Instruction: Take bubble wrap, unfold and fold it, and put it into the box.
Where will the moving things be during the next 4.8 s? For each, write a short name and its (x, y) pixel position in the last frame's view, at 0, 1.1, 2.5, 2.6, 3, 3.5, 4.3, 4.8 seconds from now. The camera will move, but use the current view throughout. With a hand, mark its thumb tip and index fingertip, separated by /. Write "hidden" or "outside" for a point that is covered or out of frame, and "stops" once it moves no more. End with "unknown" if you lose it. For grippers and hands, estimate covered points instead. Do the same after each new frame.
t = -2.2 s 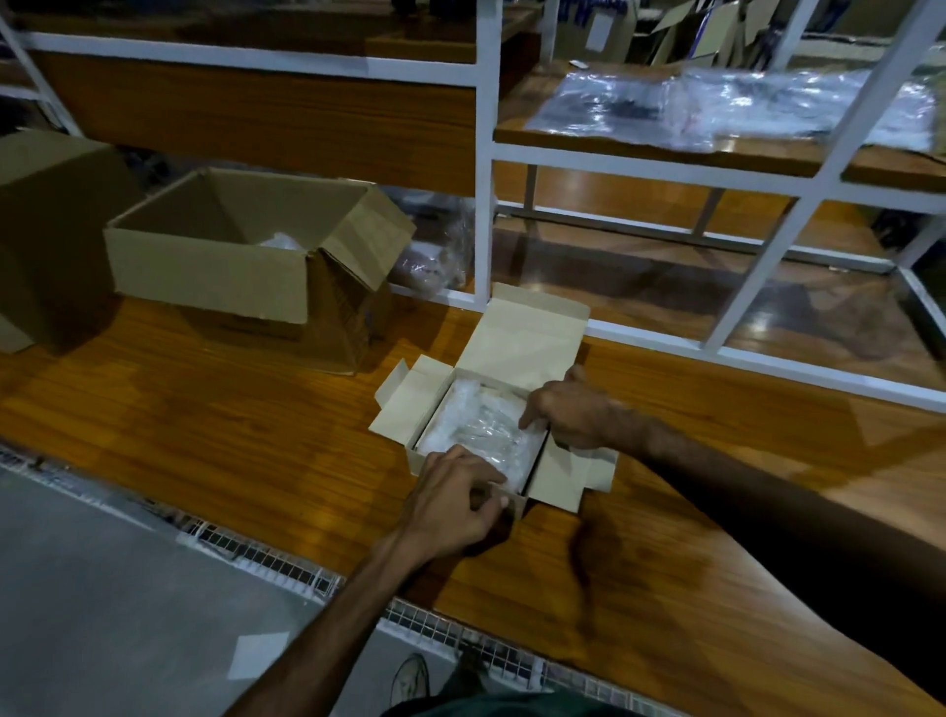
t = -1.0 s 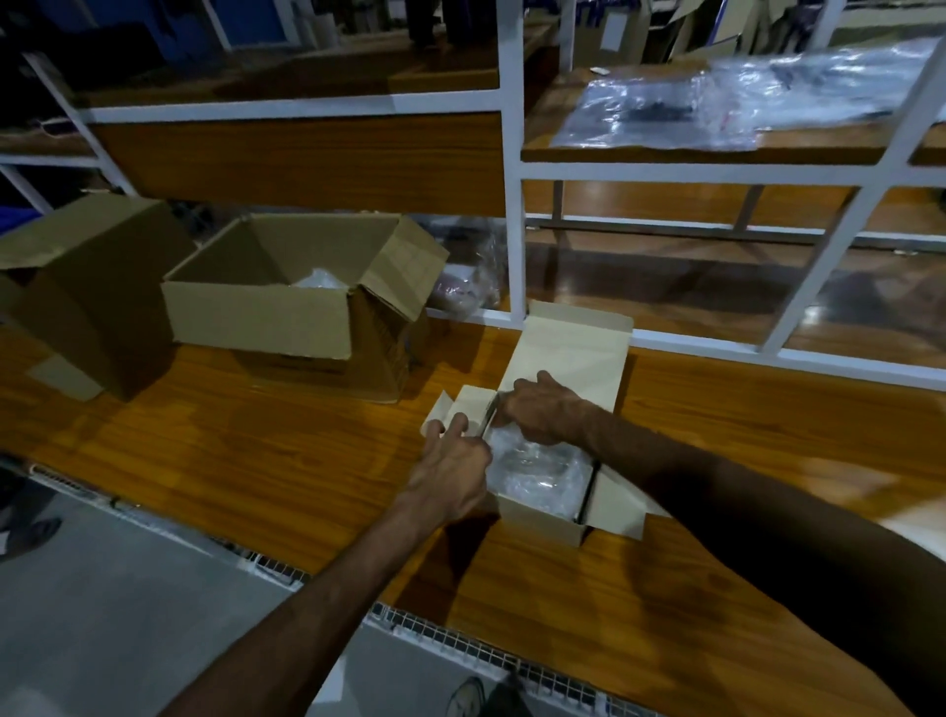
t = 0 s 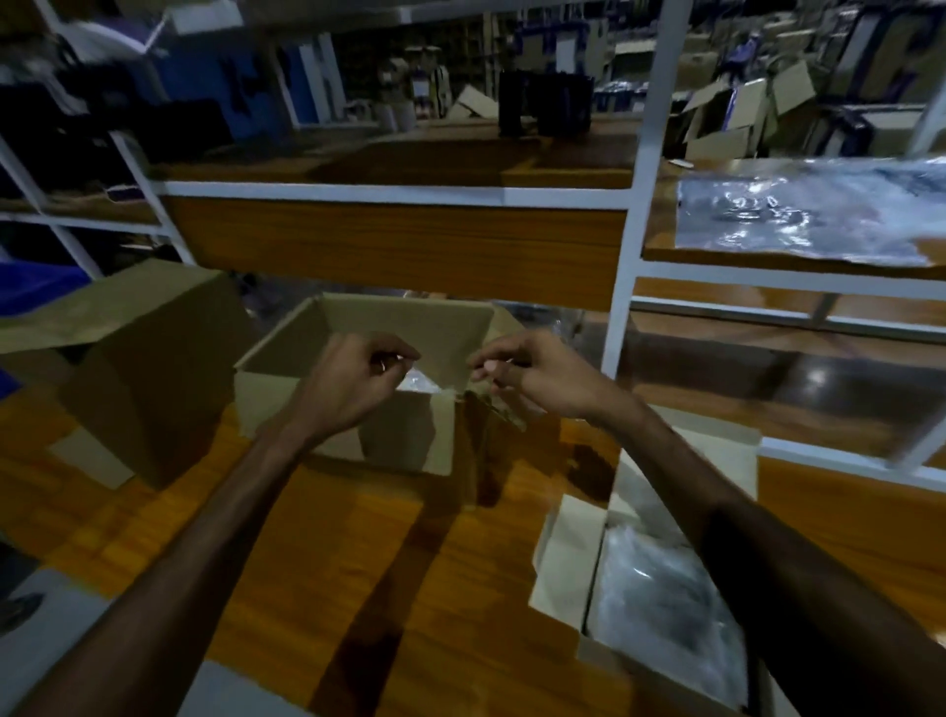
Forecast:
large clear bubble wrap sheet: (418, 381) (399, 370) (464, 306) (477, 304) (528, 350) (614, 564) (609, 643) (619, 631)
left hand: (406, 358)/(419, 352) (376, 350)/(400, 327) (357, 214)/(367, 209) (368, 217)/(377, 215) (416, 265)/(404, 273) (526, 405)/(553, 410) (593, 560)/(588, 531) (572, 562)/(518, 512)
right hand: (492, 362)/(474, 360) (435, 337)/(427, 340) (514, 241)/(507, 243) (547, 237)/(541, 234) (656, 287)/(646, 280) (700, 464)/(690, 474) (664, 546)/(655, 554) (642, 551)/(649, 533)

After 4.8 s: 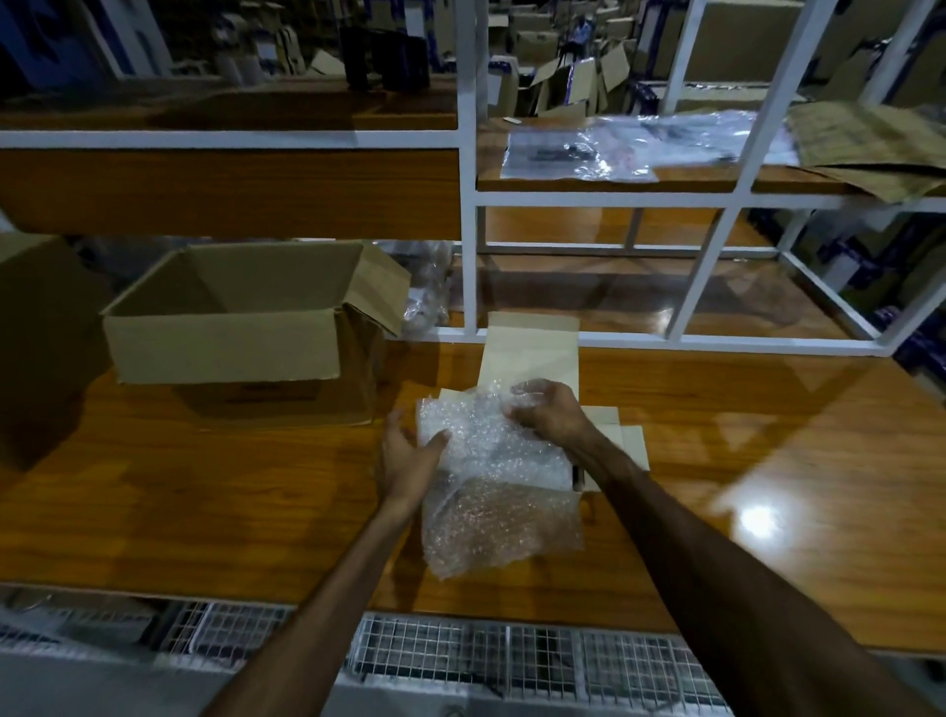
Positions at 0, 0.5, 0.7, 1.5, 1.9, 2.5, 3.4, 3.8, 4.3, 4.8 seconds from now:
large clear bubble wrap sheet: (497, 478) (496, 476) (490, 475) (500, 478) (475, 456) (480, 436) (485, 444) (491, 435) (497, 431) (519, 435)
left hand: (453, 428)/(409, 407) (451, 436)/(433, 431) (427, 434)/(424, 439) (435, 443)/(433, 449) (408, 419)/(412, 430) (420, 432)/(419, 416) (409, 416)/(428, 420) (444, 441)/(422, 394) (426, 428)/(438, 415) (474, 421)/(472, 417)
right hand: (501, 407)/(507, 397) (500, 405)/(498, 402) (492, 403)/(496, 399) (532, 406)/(527, 405) (524, 430)/(523, 422) (536, 413)/(525, 409) (546, 415)/(527, 413) (536, 425)/(529, 386) (552, 419)/(540, 419) (567, 421)/(557, 432)

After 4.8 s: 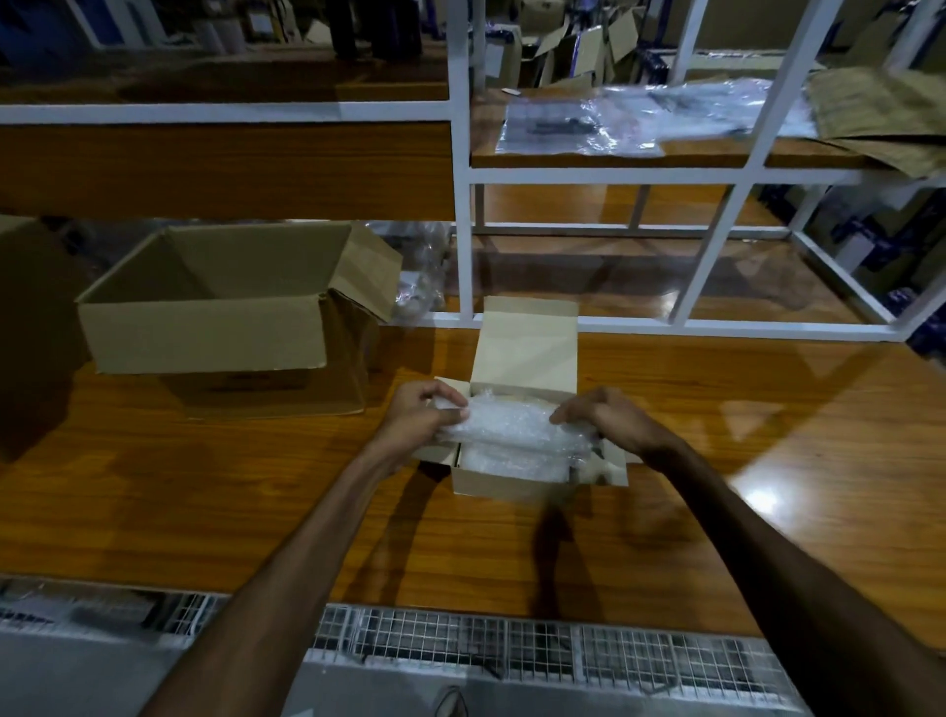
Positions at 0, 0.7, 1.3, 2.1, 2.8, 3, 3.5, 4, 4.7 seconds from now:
left hand: (466, 410)/(464, 406) (504, 439)/(511, 426) (494, 448)/(505, 438) (500, 434)/(494, 423) (499, 432)/(495, 426) (490, 444)/(492, 429) (488, 438)/(495, 433) (494, 437)/(494, 429) (489, 428)/(485, 431)
right hand: (563, 410)/(553, 422) (523, 451)/(519, 426) (529, 446)/(514, 427) (527, 426)/(532, 413) (517, 437)/(511, 426) (511, 431)/(511, 421) (509, 428)/(502, 422) (507, 423)/(498, 420) (554, 431)/(534, 429)

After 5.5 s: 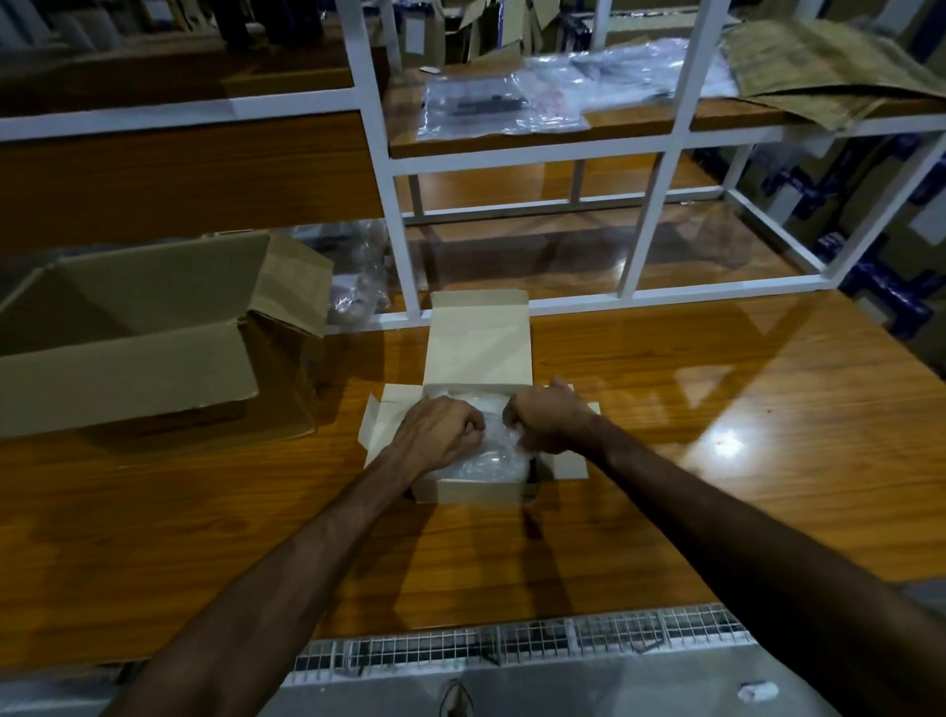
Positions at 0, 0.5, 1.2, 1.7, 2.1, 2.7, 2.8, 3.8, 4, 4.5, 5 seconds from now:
large clear bubble wrap sheet: (491, 436) (492, 434) (479, 433) (472, 433) stops
left hand: (479, 428)/(479, 436) (483, 432)/(478, 431) (453, 444)/(462, 435) (424, 444)/(440, 432) (438, 453)/(434, 440) (426, 454)/(422, 451) (428, 450)/(425, 448) (429, 460)/(442, 409) (430, 456)/(441, 411) (429, 459)/(437, 415) (410, 444)/(426, 413)
right hand: (516, 440)/(510, 427) (511, 436)/(513, 425) (510, 440)/(498, 419) (516, 436)/(499, 423) (515, 438)/(509, 430) (516, 459)/(505, 430) (515, 455)/(505, 431) (517, 458)/(494, 428) (512, 451)/(491, 425) (531, 452)/(511, 425) (512, 414)/(494, 408)

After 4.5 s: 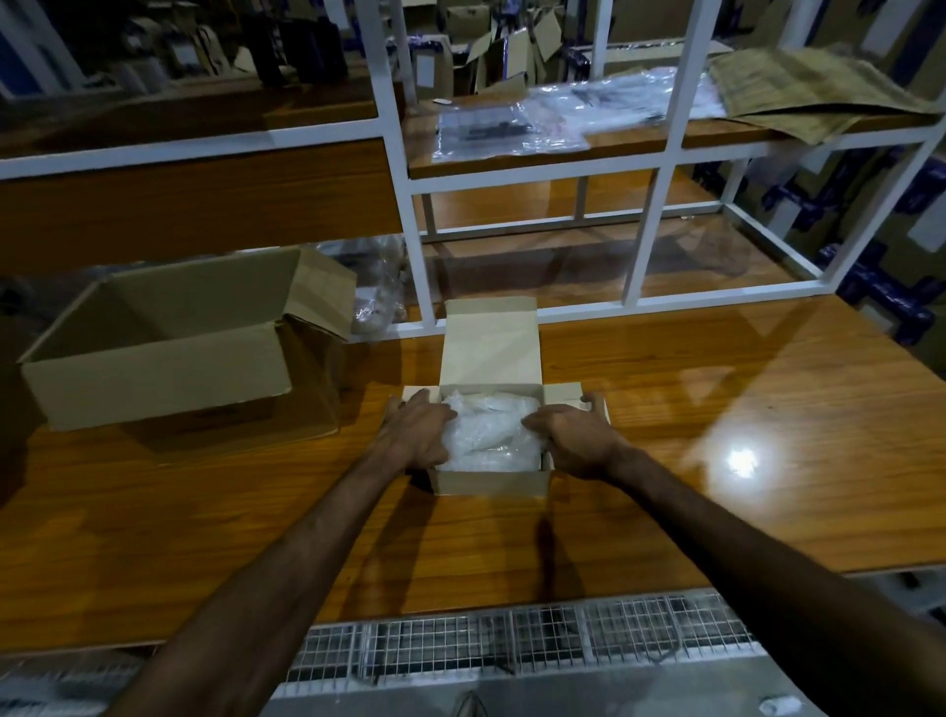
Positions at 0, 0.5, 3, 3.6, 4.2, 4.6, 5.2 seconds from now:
small bubble wrap scrap: hidden hidden (223, 272) (196, 272) (127, 301) hidden hidden
left hand: (446, 452)/(453, 413) (430, 436)/(443, 408) (215, 291)/(202, 260) (155, 295)/(154, 289) (142, 304)/(131, 296) unknown
right hand: (542, 444)/(522, 420) (524, 408)/(506, 403) (221, 275)/(222, 236) (254, 255)/(240, 252) (245, 273)/(232, 264) (265, 251)/(253, 260) (262, 259)/(254, 266)

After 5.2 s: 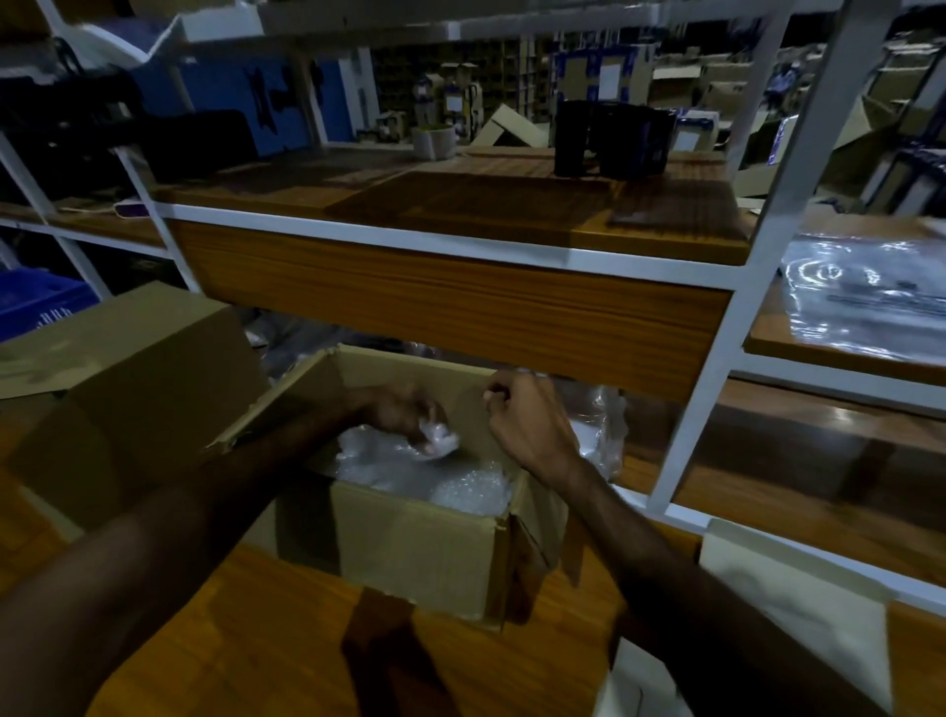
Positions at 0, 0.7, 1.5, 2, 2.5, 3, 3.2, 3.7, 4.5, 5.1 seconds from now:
medium clear bubble wrap sheet: (435, 439) (446, 364) (491, 418) (694, 711) outside outside outside outside outside outside
left hand: (436, 444)/(441, 418) (412, 351)/(398, 333) (528, 460)/(512, 417) outside outside outside outside outside outside outside
right hand: (495, 393)/(482, 397) (483, 354)/(464, 377) (510, 495)/(524, 415) outside/(822, 646) unknown

